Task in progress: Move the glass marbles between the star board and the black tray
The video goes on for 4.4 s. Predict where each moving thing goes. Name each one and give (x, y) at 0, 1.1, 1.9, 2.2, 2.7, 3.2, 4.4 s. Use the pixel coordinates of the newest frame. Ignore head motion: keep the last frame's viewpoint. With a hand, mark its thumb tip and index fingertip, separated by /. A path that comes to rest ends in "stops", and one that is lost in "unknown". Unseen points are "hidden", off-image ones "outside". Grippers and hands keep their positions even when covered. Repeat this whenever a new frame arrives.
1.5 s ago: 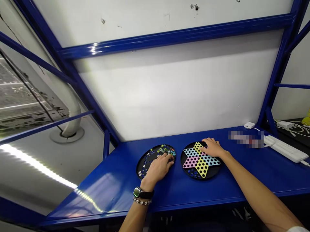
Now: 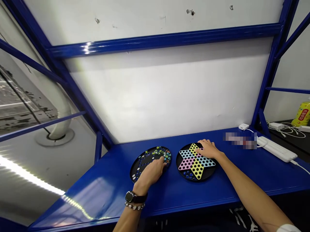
left hand: (165, 163)/(163, 166) (168, 162)/(168, 161) (170, 153)/(171, 154) (167, 156)/(170, 154) (180, 156)/(180, 154) (157, 166)/(158, 164) (151, 177)/(154, 173)

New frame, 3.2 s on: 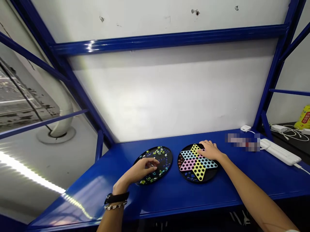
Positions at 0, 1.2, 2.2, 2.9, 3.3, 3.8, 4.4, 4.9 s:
left hand: (158, 166)/(159, 164) (152, 177)/(155, 173) (161, 165)/(161, 166) (168, 167)/(169, 166) (174, 164)/(172, 164) (173, 163)/(170, 164) (191, 146)/(189, 143) (180, 138)/(181, 140)

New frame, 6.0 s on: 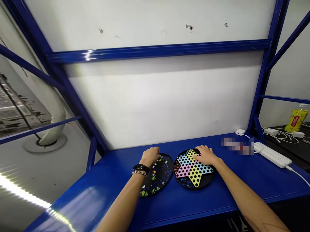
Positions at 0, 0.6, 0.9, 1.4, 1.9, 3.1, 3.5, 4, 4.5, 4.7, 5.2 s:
left hand: (159, 155)/(159, 154) (186, 152)/(185, 151) (176, 150)/(176, 151) (151, 170)/(155, 166) (154, 178)/(155, 174) (169, 161)/(170, 161) (176, 156)/(177, 156) (199, 151)/(202, 150) (166, 157)/(167, 155) (168, 155)/(168, 155) (165, 179)/(164, 182)
right hand: (194, 156)/(195, 149) (194, 156)/(195, 149) (194, 156)/(195, 149) (195, 156)/(196, 149) (194, 156)/(195, 149) (194, 156)/(195, 149) (194, 153)/(195, 150) (203, 139)/(202, 146) (200, 142)/(201, 150) stops

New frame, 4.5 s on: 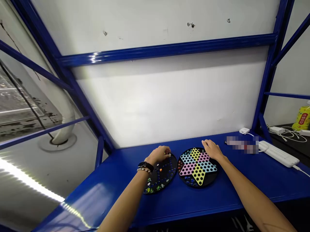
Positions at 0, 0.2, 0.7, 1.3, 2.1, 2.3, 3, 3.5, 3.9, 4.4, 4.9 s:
left hand: (170, 155)/(170, 154) (171, 153)/(171, 153) (168, 176)/(168, 179) (173, 168)/(172, 172) (205, 149)/(202, 149) (206, 149)/(204, 148) (159, 187)/(164, 183) (154, 192)/(157, 189) (187, 154)/(187, 154) (194, 152)/(195, 152) (146, 181)/(148, 179)

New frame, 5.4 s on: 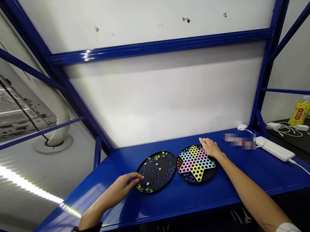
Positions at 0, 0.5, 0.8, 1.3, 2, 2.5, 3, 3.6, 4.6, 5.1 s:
handful of yellow glass marbles: (156, 157) (156, 157) hidden hidden hidden hidden hidden hidden hidden (209, 155)
left hand: (142, 179)/(145, 181) (151, 159)/(152, 157) (159, 154)/(160, 154) (156, 154)/(157, 155) (148, 158)/(150, 159) (161, 150)/(162, 151) (163, 152)/(163, 153) (166, 152)/(166, 153) unknown
right hand: (200, 138)/(205, 147) (200, 138)/(205, 148) (199, 138)/(204, 148) (199, 138)/(203, 148) (199, 138)/(203, 148) (199, 139)/(204, 148) (199, 139)/(204, 148) (198, 139)/(204, 148) (200, 137)/(202, 147) (209, 130)/(205, 138)

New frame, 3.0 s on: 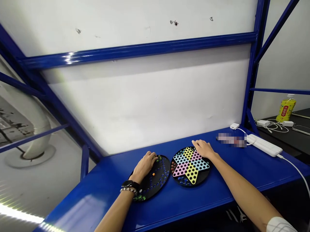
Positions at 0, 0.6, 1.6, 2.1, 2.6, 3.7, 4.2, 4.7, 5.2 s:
handful of yellow glass marbles: hidden hidden hidden (203, 156) (195, 152) (202, 156) (206, 158) stops
handful of green glass marbles: (140, 198) (140, 198) (140, 198) (140, 198) (140, 198) (140, 198) (140, 198) (141, 194) (144, 188)
right hand: (193, 140)/(198, 150) (193, 141)/(198, 150) (194, 138)/(197, 148) (203, 131)/(199, 139) (201, 133)/(199, 142) (199, 135)/(199, 143) stops

